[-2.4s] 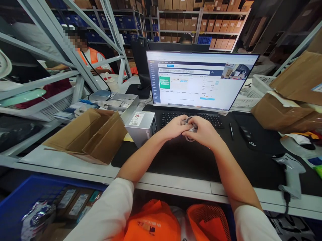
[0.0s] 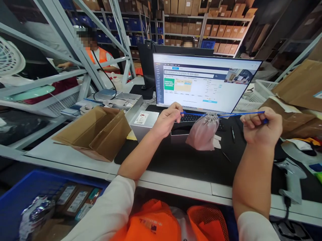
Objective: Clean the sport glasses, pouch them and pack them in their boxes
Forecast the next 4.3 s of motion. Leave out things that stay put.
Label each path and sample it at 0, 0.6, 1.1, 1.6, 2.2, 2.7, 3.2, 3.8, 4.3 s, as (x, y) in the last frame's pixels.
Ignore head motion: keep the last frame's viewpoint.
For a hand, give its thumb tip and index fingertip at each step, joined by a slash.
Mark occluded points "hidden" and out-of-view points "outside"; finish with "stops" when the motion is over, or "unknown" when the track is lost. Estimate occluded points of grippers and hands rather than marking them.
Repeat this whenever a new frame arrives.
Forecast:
grey drawstring pouch: (203, 133) (198, 137) (178, 143) (211, 128) (214, 122) (230, 108) (213, 119) (195, 161) (191, 161)
black glasses case: (181, 129) (181, 129) (186, 127) (188, 127) (189, 128) (198, 134) (184, 156) (192, 172) (189, 171)
left hand: (182, 111)/(177, 125) (159, 98)/(154, 123) (183, 113)/(172, 131) (191, 129)/(186, 132) (188, 129)/(183, 130) (190, 132)/(179, 137) (178, 167)/(173, 171) (178, 164)/(182, 151) (181, 161)/(182, 153)
right hand: (261, 114)/(264, 120) (240, 114)/(245, 120) (189, 137)/(192, 121) (225, 117)/(223, 118) (234, 111)/(232, 112) (253, 107)/(249, 107) (236, 116)/(237, 113) (212, 169)/(212, 166) (203, 161)/(203, 158)

